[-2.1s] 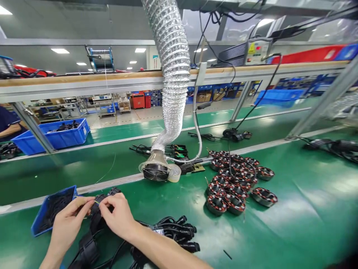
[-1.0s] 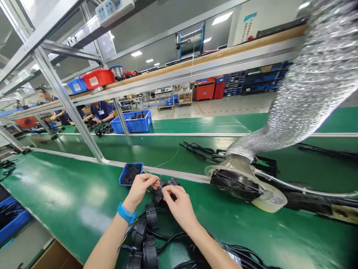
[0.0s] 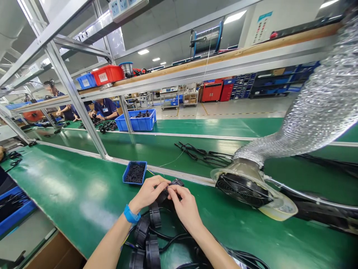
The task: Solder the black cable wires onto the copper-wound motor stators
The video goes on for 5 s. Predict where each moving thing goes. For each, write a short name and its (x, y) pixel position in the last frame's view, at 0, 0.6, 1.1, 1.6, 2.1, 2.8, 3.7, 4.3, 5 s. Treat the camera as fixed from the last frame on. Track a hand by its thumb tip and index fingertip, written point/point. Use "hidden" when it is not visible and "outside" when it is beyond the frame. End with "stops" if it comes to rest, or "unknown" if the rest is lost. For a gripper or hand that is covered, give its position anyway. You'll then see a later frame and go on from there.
black round housing with cable: (177, 184) (177, 184) (177, 184) (177, 184) (177, 184) (177, 184) (177, 184) (193, 186) (189, 185)
left hand: (167, 183)/(172, 185) (168, 182)/(165, 184) (172, 187)/(168, 190) (169, 185)/(166, 187) (168, 186)/(167, 187) (168, 187)/(165, 185) (170, 189)/(169, 188) (159, 178)/(161, 179) (139, 172)/(141, 175)
right hand: (169, 187)/(167, 195) (170, 189)/(168, 194) (169, 189)/(167, 196) (167, 190)/(166, 196) (168, 190)/(166, 196) (168, 190)/(166, 198) (171, 189)/(167, 191) (175, 185)/(169, 175) (172, 180)/(171, 184)

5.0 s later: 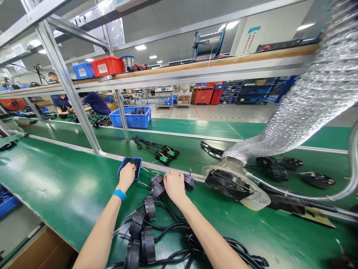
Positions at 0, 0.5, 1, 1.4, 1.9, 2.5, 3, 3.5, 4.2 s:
left hand: (135, 168)/(136, 170) (133, 166)/(134, 167) (134, 162)/(136, 162) (155, 169)/(154, 168) (154, 167)/(151, 167) (154, 167)/(152, 168) (156, 169)/(153, 171) (152, 165)/(149, 171) (152, 166)/(149, 171)
right hand: (166, 176)/(166, 180) (168, 172)/(167, 177) (161, 173)/(159, 175) (161, 173)/(158, 177) stops

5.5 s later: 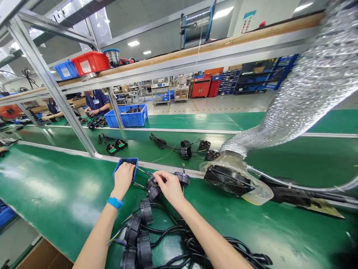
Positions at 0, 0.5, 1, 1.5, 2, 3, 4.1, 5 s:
left hand: (135, 166)/(135, 170) (131, 168)/(132, 171) (145, 166)/(145, 170) (145, 166)/(145, 170) (146, 167)/(146, 172) (145, 168)/(145, 172) (151, 171)/(151, 173) (155, 175)/(154, 177)

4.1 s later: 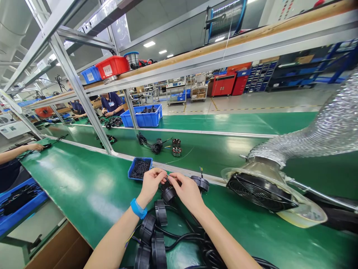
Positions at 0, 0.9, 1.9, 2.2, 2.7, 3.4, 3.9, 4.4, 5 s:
left hand: (167, 172)/(166, 174) (171, 177)/(169, 178) (144, 169)/(146, 172) (143, 167)/(146, 167) (142, 169)/(147, 169) (144, 168)/(146, 167) (144, 167)/(147, 167) (144, 167)/(146, 165) (148, 165)/(149, 162)
right hand: (170, 177)/(168, 179) (172, 181)/(171, 184) (161, 174)/(160, 173) (163, 169)/(162, 175) (161, 170)/(162, 174) (159, 172)/(160, 177) stops

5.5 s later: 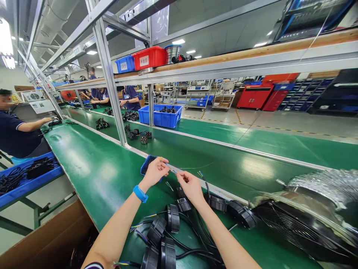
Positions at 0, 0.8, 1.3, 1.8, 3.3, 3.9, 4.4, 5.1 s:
left hand: (170, 169)/(168, 163) (170, 169)/(168, 164) (170, 170)/(169, 165) (173, 171)/(170, 166) (171, 166)/(168, 162) (174, 169)/(171, 166) (161, 162)/(157, 158) (172, 166)/(167, 161)

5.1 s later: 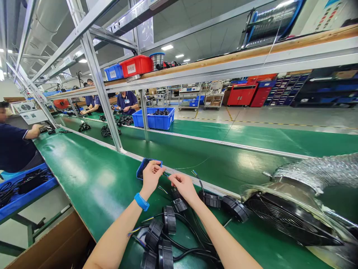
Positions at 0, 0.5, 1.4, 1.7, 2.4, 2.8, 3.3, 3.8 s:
left hand: (165, 168)/(160, 163) (165, 168)/(160, 164) (166, 169)/(165, 174) (169, 171)/(171, 172) (169, 171)/(167, 172) (173, 176)/(172, 178) (174, 176)/(171, 175) (153, 169)/(152, 168)
right hand: (169, 176)/(170, 182) (170, 176)/(170, 182) (170, 176)/(170, 182) (171, 174)/(171, 179) (171, 179)/(172, 188) (170, 179)/(171, 188) (172, 179)/(173, 187) (173, 176)/(173, 166)

